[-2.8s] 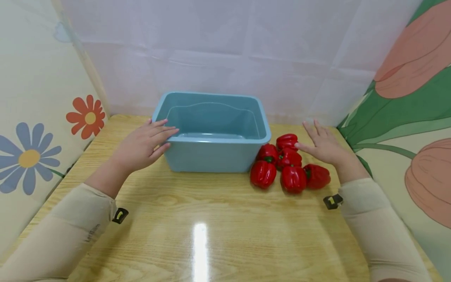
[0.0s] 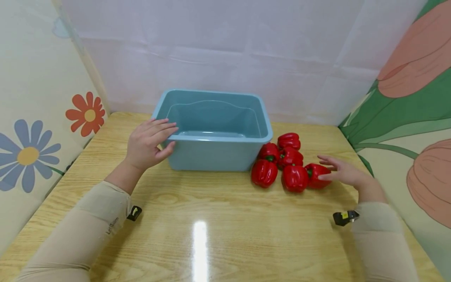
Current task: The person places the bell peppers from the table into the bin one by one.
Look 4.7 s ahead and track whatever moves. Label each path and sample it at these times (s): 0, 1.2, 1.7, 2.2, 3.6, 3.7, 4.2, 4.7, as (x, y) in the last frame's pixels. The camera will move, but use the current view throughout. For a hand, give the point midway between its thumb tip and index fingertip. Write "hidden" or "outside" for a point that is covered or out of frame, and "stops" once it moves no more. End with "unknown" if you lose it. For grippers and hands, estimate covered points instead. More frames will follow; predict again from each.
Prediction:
red bell pepper: (318, 175) (317, 174) (317, 174) (322, 169) (319, 146) (319, 143) (314, 132) (306, 123)
right hand: (310, 165) (308, 172) (309, 171) (314, 166) (314, 144) (313, 142) (308, 131) (301, 122)

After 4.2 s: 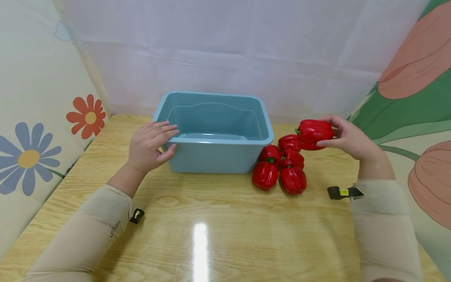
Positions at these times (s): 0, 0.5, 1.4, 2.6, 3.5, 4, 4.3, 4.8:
red bell pepper: (315, 134) (308, 125) (290, 115) (267, 113) (259, 120) (231, 133) stops
right hand: (309, 133) (302, 124) (285, 113) (260, 111) (252, 118) (256, 115) stops

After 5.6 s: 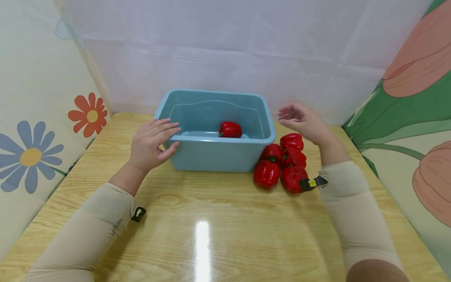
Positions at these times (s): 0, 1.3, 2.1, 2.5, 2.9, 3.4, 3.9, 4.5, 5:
right hand: (271, 117) (292, 146) (292, 158) (292, 166) (291, 171) (290, 176) (287, 177) (287, 178) (291, 173)

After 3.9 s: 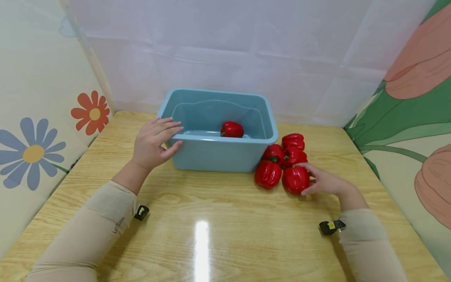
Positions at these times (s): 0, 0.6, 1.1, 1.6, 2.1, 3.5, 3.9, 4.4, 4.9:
red bell pepper: (296, 180) (295, 180) (298, 175) (303, 169) (309, 158) (305, 127) (293, 122) (276, 121) (269, 121)
right hand: (288, 178) (289, 178) (292, 174) (297, 166) (302, 156) (300, 127) (289, 122) (273, 121) (265, 120)

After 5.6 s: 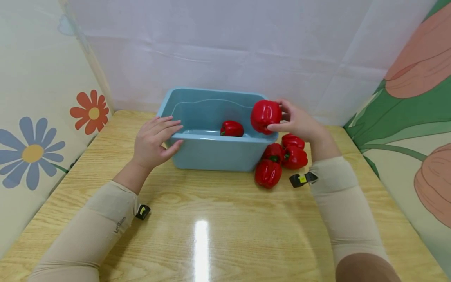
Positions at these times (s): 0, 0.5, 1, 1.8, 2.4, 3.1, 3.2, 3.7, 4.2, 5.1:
red bell pepper: (266, 117) (258, 123) hidden hidden hidden hidden hidden hidden hidden hidden
right hand: (261, 117) (259, 119) (259, 122) (262, 125) (272, 127) (278, 141) (277, 144) (268, 159) (263, 168) (260, 171)

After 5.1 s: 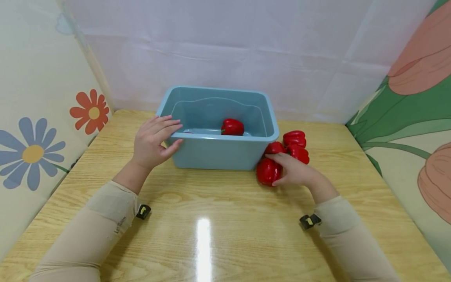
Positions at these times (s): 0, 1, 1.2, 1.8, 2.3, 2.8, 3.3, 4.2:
red bell pepper: (268, 172) (269, 170) (269, 170) (274, 165) (283, 157) (291, 149) (299, 136) (296, 120)
right hand: (261, 169) (262, 170) (262, 169) (268, 164) (276, 157) (284, 147) (292, 135) (288, 120)

